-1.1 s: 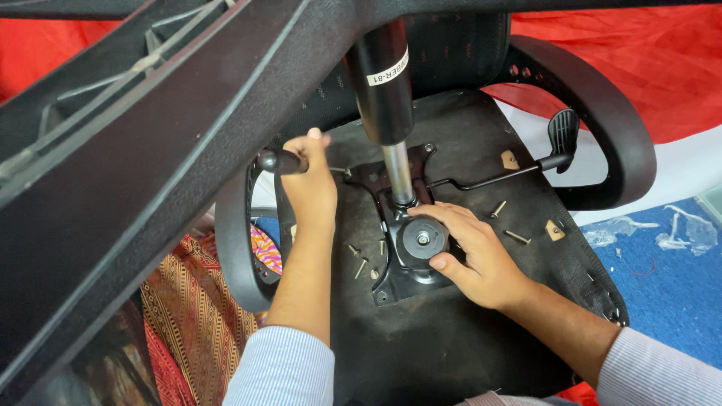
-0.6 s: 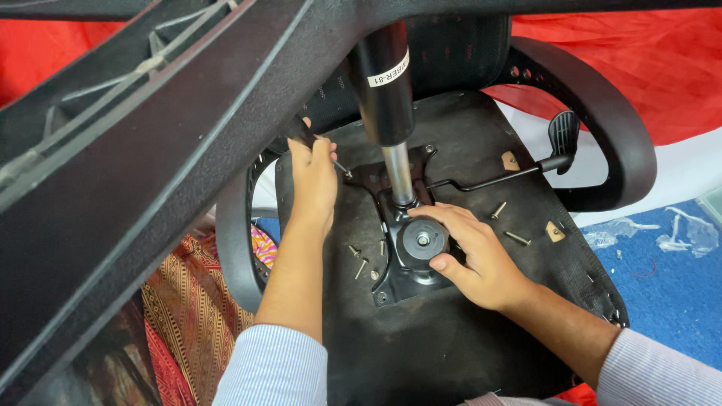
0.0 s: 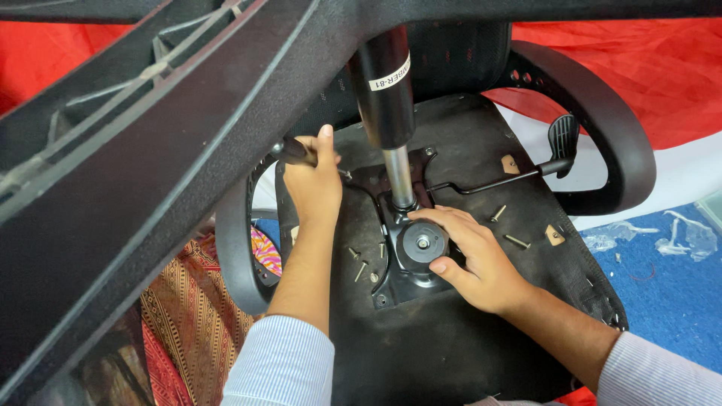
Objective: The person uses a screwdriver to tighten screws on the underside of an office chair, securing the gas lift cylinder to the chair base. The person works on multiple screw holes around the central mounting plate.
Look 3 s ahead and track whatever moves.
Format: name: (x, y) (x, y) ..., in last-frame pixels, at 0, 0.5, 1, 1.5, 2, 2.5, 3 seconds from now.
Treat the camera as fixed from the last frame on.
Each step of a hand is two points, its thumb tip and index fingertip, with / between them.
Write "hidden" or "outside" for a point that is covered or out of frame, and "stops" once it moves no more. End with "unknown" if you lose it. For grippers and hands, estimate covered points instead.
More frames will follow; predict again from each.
left hand: (332, 127)/(330, 148) (321, 140)/(324, 130) (337, 133)/(326, 160) (316, 133)/(322, 135) (340, 147)/(324, 168) (317, 140)/(311, 142) (344, 141)/(324, 155)

